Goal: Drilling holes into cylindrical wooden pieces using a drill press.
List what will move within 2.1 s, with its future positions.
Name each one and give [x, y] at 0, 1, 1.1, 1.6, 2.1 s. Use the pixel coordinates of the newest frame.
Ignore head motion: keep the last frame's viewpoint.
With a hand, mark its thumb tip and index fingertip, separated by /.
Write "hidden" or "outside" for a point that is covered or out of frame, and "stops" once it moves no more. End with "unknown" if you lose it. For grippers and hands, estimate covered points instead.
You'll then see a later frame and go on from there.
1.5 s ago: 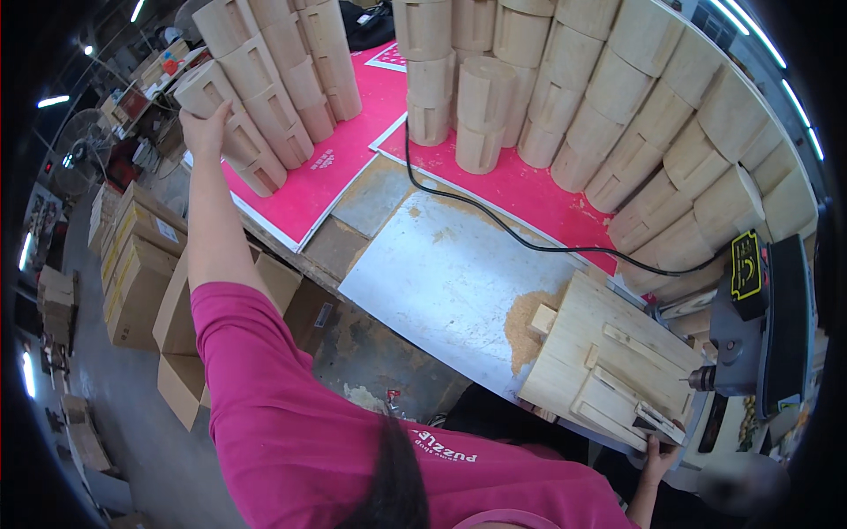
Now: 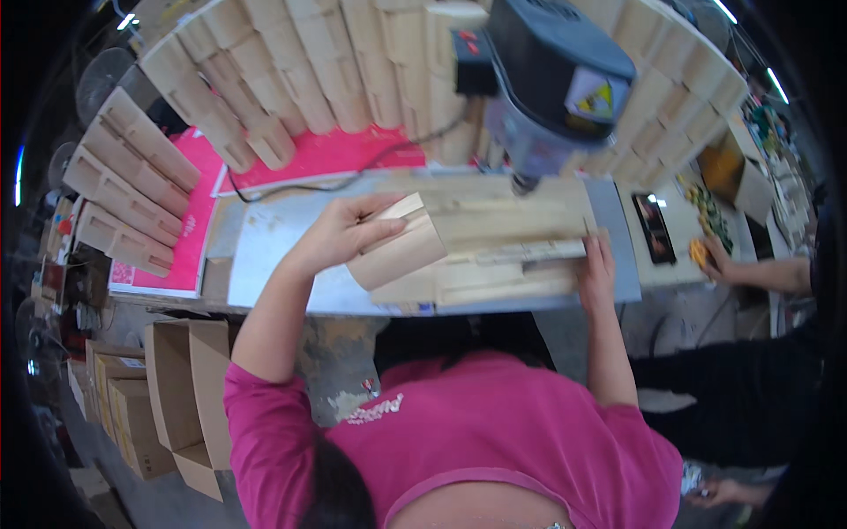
cylindrical wooden piece with a slot: [398, 245] [465, 274] [472, 274] [498, 270] [498, 270]
left hand: [396, 215]/[399, 193] [456, 242]/[461, 223] [462, 239]/[464, 228] [444, 179]/[452, 180] [377, 267]/[387, 207]
right hand: [591, 240]/[581, 235] [577, 233]/[566, 230] [576, 232]/[567, 230] [574, 235]/[566, 232] [556, 225]/[549, 215]

